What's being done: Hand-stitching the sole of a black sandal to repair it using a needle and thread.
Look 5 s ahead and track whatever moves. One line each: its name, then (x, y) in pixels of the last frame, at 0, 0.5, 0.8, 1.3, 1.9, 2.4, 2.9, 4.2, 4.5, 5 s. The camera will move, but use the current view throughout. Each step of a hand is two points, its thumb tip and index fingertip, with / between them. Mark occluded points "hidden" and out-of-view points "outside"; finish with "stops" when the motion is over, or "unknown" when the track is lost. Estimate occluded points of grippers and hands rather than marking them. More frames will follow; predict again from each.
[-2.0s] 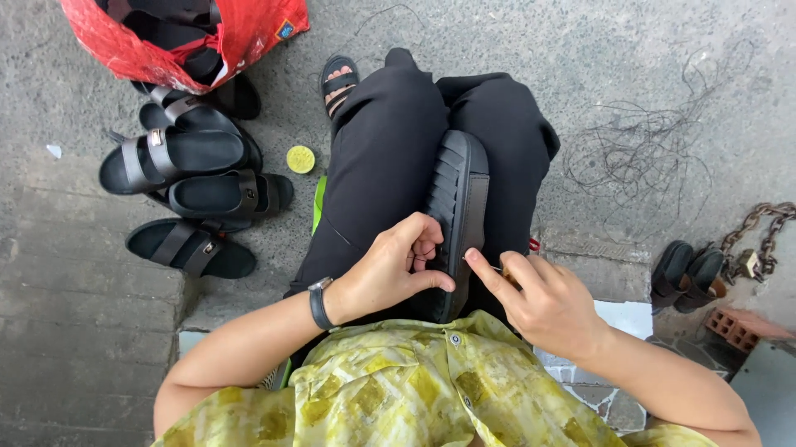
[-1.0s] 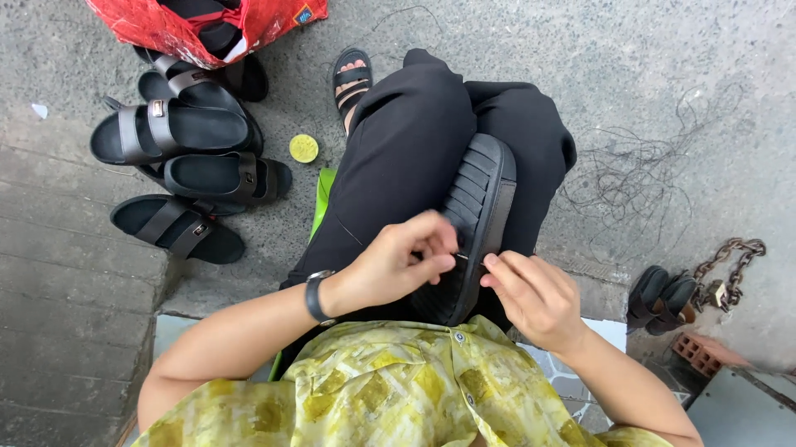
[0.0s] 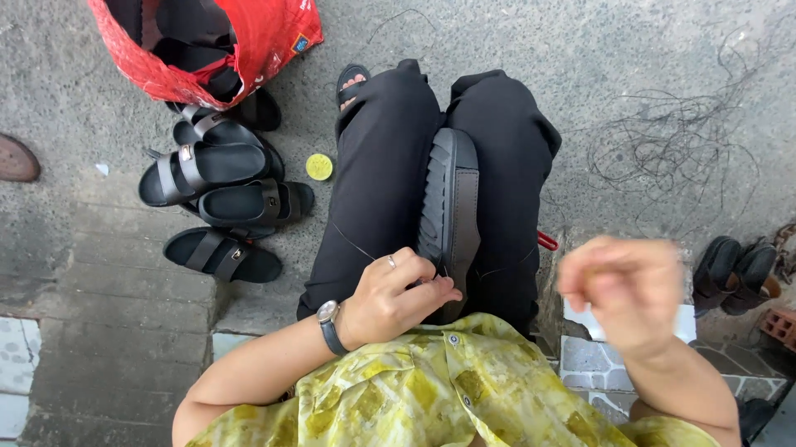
black sandal with ridged sole: (450, 223) (449, 220) (451, 225) (450, 221) (450, 221) (454, 226) (464, 224) (467, 222) (457, 213) (457, 221)
wooden-handled stitching awl: (599, 281) (649, 251) (505, 285) (507, 309) (508, 257) (507, 257) (477, 251) (491, 250) (546, 274) (599, 280)
black stitching thread: (498, 269) (502, 254) (348, 239) (478, 267) (407, 224) (363, 202) (349, 203) (338, 245) (356, 229) (364, 227)
left hand: (454, 282)/(442, 288) (454, 289)/(443, 277) (432, 268)/(423, 277) (449, 205)/(469, 236) (379, 192)/(392, 147) (458, 289)/(446, 193) (455, 296)/(445, 196) (436, 267)/(436, 238) (459, 257)/(483, 244) (470, 282)/(453, 283)
right hand: (582, 277)/(571, 261) (641, 273)/(607, 269) (497, 278)/(484, 249) (494, 291)/(519, 302) (507, 265)/(481, 241) (519, 264)/(471, 240) (478, 262)/(473, 240) (494, 258)/(477, 240) (555, 269)/(508, 261) (590, 276)/(573, 255)

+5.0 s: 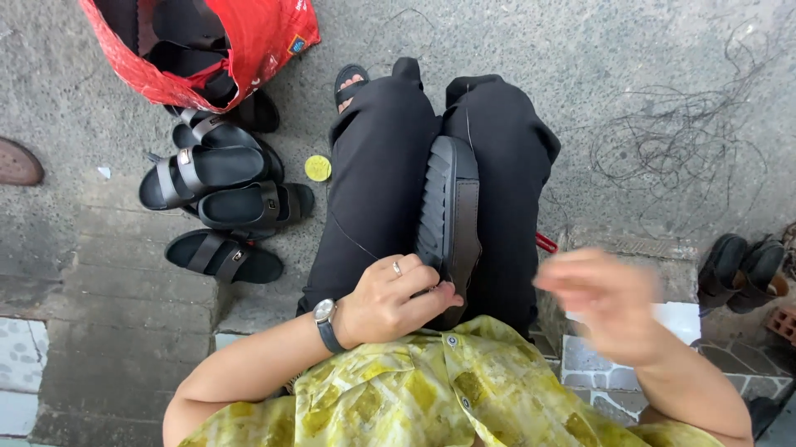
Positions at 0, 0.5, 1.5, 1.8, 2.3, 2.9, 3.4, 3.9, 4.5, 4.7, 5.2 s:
wooden-handled stitching awl: (590, 293) (640, 259) (506, 252) (490, 255) (471, 248) (474, 249) (478, 251) (469, 252) (508, 289) (488, 274) (528, 288)
black stitching thread: (353, 238) (495, 254) (364, 186) (357, 180) (328, 240) (342, 242) (338, 243) (329, 239) (356, 237) (352, 241) (471, 263)
left hand: (460, 293)/(444, 293) (456, 293)/(437, 259) (441, 274)/(439, 196) (444, 279)/(440, 189) (412, 290)/(420, 288) (446, 280)/(428, 235) (444, 285)/(426, 236) (419, 249)/(424, 237) (457, 267)/(466, 270) (458, 280)/(444, 292) (430, 263)/(437, 274)
right hand: (581, 288)/(563, 267) (677, 261)/(679, 208) (507, 252)/(470, 241) (503, 263)/(462, 238) (474, 262)/(470, 237) (477, 259)/(460, 237) (480, 262)/(461, 244) (467, 260)/(462, 238) (520, 285)/(487, 272) (505, 279)/(495, 267) (503, 283)/(493, 275)

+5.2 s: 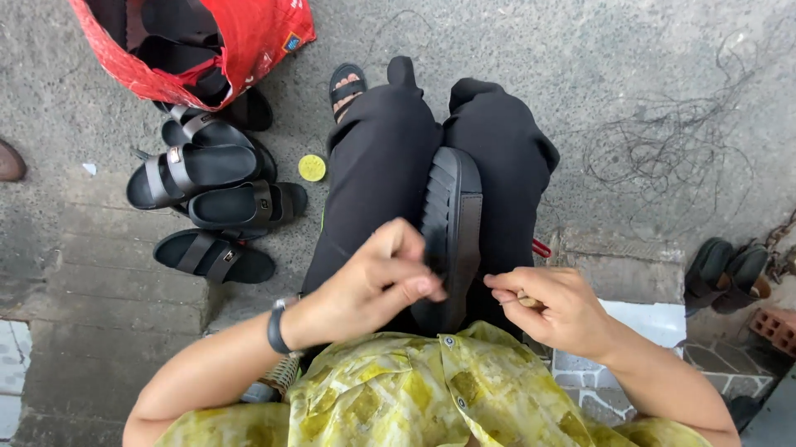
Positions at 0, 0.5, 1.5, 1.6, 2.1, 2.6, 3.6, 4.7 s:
black sandal with ridged sole: (453, 238) (453, 238) (445, 236) (437, 234) (443, 232) (440, 234) (454, 238) (450, 238)
wooden-handled stitching awl: (526, 299) (508, 257) (475, 253) (474, 254) (520, 266) (485, 264) (525, 293) (501, 257)
black stitching thread: (470, 276) (392, 177) (335, 235) (327, 251) (317, 251) (347, 253) (471, 270) (350, 197)
left hand: (430, 277)/(436, 288) (349, 102)/(351, 125) (431, 277)/(411, 275) (419, 292)/(425, 293) (433, 258)/(425, 245) (464, 288)/(456, 284) (440, 261)/(436, 275) (446, 268)/(442, 198)
right hand: (501, 295)/(491, 286) (495, 270)/(478, 245) (476, 266)/(473, 243) (479, 267)/(476, 243) (527, 268)/(484, 244) (504, 274)/(490, 264) (493, 285)/(486, 277) (502, 263)/(472, 241)

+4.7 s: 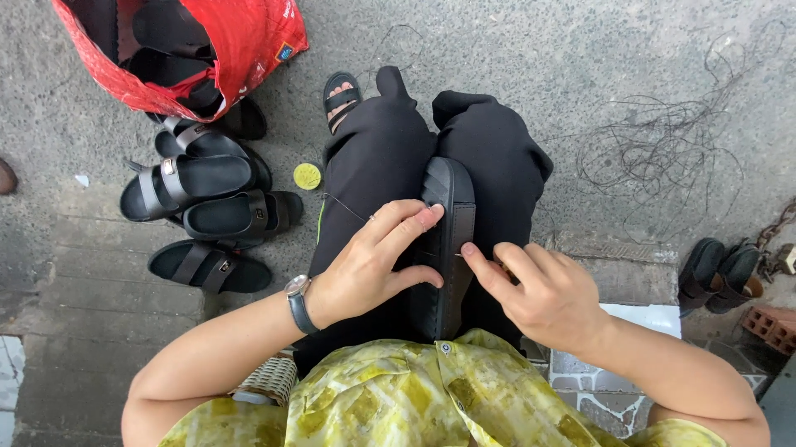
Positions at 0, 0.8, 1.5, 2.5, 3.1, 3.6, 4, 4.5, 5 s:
wooden-handled stitching awl: (498, 264) (474, 256) (472, 258) (467, 257) (489, 265) (529, 295) (527, 271) (518, 254) (472, 251)
black stitching thread: (346, 207) (310, 257) (425, 244) (423, 246) (357, 250) (483, 286) (443, 139) (435, 201) (433, 202)
left hand: (443, 276)/(438, 208) (426, 277)/(427, 250) (446, 286)/(432, 238) (430, 268)/(421, 242) (464, 279)/(457, 290) (452, 284)/(425, 273) (418, 87)/(430, 160) (450, 269)/(449, 209) (452, 268)/(438, 225)
right hand: (499, 271)/(468, 249) (483, 265)/(468, 245) (473, 268)/(460, 247) (466, 269)/(461, 248) (509, 278)/(492, 267) (498, 291)/(488, 269) (494, 258)/(480, 254) (512, 258)/(476, 237) (485, 255)/(460, 241)

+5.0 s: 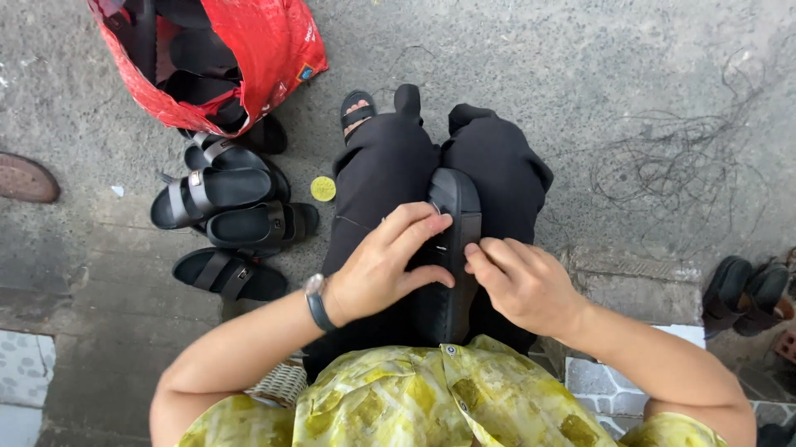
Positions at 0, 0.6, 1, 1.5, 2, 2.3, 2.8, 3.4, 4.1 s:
wooden-handled stitching awl: (474, 257) (504, 258) (470, 253) (509, 262) (494, 276) (574, 268) (524, 268) (518, 251) (474, 248)
black stitching thread: (435, 209) (419, 207) (419, 249) (434, 247) (369, 251) (528, 238) (435, 188) (439, 205) (337, 237)
left hand: (453, 273)/(440, 230) (446, 280)/(427, 217) (436, 284)/(423, 265) (442, 268)/(441, 247) (474, 278)/(461, 295) (465, 283)/(447, 254) (412, 100)/(437, 157) (452, 266)/(448, 215) (435, 269)/(438, 264)
right hand: (487, 261)/(462, 247) (508, 263)/(465, 244) (476, 263)/(463, 238) (499, 266)/(481, 250) (514, 281)/(499, 272) (571, 276)/(554, 227) (499, 257)/(482, 255) (515, 257)/(479, 237) (477, 257)/(472, 235)

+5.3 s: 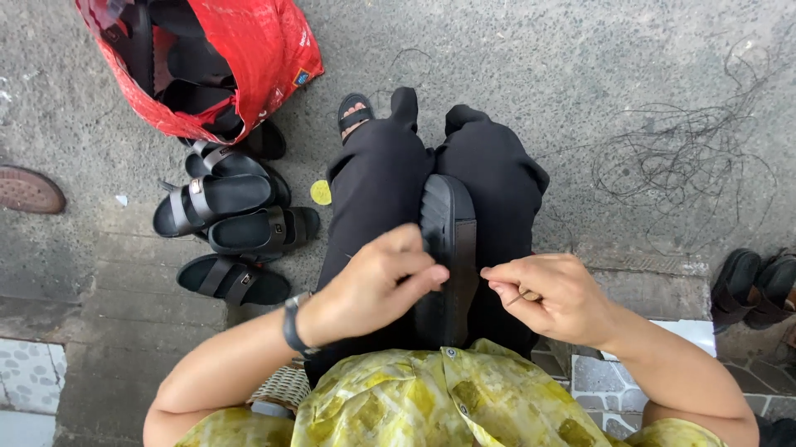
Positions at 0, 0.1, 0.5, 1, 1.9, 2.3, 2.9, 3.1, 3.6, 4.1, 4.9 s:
wooden-handled stitching awl: (524, 294) (529, 288) (490, 249) (506, 249) (492, 245) (497, 255) (497, 250) (465, 244) (482, 248) (490, 256) (508, 264)
black stitching thread: (468, 273) (474, 266) (407, 184) (356, 211) (344, 244) (424, 209) (425, 212) (414, 207) (341, 260) (368, 249) (420, 215)
left hand: (441, 270)/(430, 276) (432, 245)/(460, 261) (385, 127)/(394, 154) (447, 259)/(440, 217) (443, 265)/(433, 237) (457, 272)/(442, 215) (444, 265)/(437, 218) (441, 264)/(423, 228) (438, 259)/(427, 241) (468, 269)/(466, 268) (448, 270)/(426, 244)
right hand: (497, 277)/(484, 278) (495, 275)/(487, 273) (493, 255)/(475, 234) (507, 254)/(470, 235) (484, 249)/(463, 230) (524, 257)/(502, 238) (497, 256)/(465, 238) (473, 252)/(458, 235) (482, 260)/(463, 236) (508, 266)/(494, 250) (513, 278)/(508, 234)

